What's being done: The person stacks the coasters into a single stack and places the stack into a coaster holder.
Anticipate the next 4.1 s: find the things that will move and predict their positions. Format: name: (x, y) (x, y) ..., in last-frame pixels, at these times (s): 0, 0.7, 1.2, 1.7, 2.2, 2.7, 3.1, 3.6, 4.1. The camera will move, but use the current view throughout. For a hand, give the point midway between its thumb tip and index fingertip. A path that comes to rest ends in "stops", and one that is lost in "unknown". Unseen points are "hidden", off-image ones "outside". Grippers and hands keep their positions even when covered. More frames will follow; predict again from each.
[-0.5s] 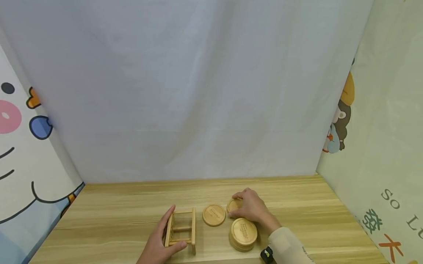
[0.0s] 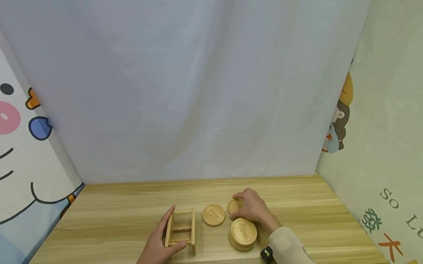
round wooden coaster: (237, 208) (240, 204) (244, 200) (246, 199) (247, 200) (247, 204) (248, 207) (248, 212) (246, 219)
right hand: (227, 203) (230, 199) (234, 194) (236, 193) (237, 194) (236, 198) (237, 201) (237, 208) (235, 215)

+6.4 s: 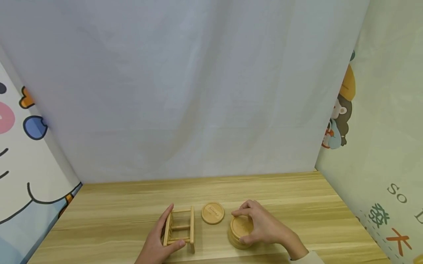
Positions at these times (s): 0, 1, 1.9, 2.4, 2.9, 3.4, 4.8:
right hand: (232, 222) (229, 211) (217, 206) (212, 202) (208, 197) (203, 198) (205, 209)

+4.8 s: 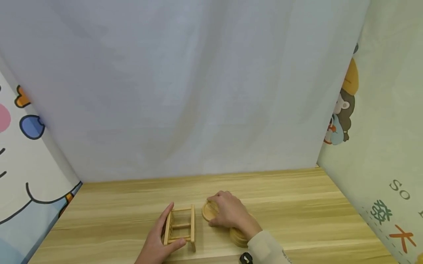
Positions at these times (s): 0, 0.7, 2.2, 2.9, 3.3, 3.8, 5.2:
round wooden coaster: (212, 211) (211, 206) (213, 194) (216, 197) (222, 199) (227, 202) (242, 214)
right hand: (207, 207) (204, 202) (206, 189) (209, 192) (212, 194) (216, 197) (231, 208)

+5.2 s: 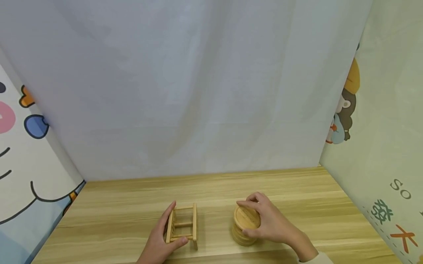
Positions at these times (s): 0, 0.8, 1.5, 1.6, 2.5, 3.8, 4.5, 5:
left hand: (181, 211) (181, 211) (181, 211) (181, 211) (174, 204) (224, 207) (223, 208) (229, 213)
right hand: (235, 212) (235, 215) (235, 215) (235, 214) (243, 223) (243, 225) (239, 226) (238, 226)

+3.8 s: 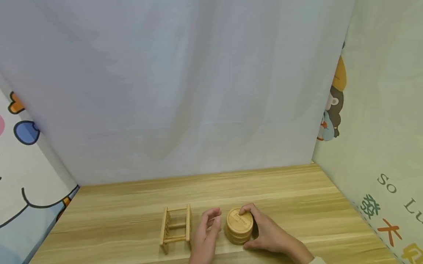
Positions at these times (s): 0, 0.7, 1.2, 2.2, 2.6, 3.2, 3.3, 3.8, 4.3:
round wooden coaster: (239, 221) (237, 220) (236, 220) (237, 219) (236, 218) (231, 220) (230, 220) (227, 217) (221, 213)
stack of round wooden coasters: (239, 226) (236, 226) (236, 226) (236, 225) (235, 224) (231, 225) (231, 225) (230, 222) (227, 218)
left hand: (217, 207) (217, 207) (223, 212) (226, 217) (223, 212) (223, 209) (223, 209) (219, 208) (213, 203)
right hand: (236, 224) (233, 225) (232, 225) (232, 223) (231, 222) (229, 224) (228, 224) (227, 218) (225, 210)

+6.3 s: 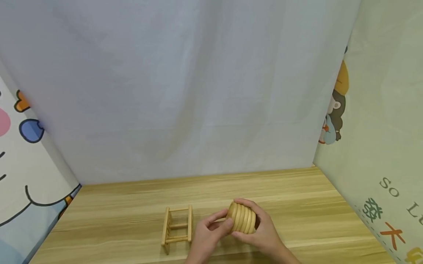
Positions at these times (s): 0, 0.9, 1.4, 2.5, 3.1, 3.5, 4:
stack of round wooden coasters: (241, 219) (224, 213) (206, 209) (174, 212) (173, 215) (174, 218) (175, 219)
left hand: (226, 208) (209, 200) (192, 196) (166, 197) (165, 202) (166, 204) (163, 202)
right hand: (230, 210) (212, 207) (194, 205) (166, 207) (165, 211) stops

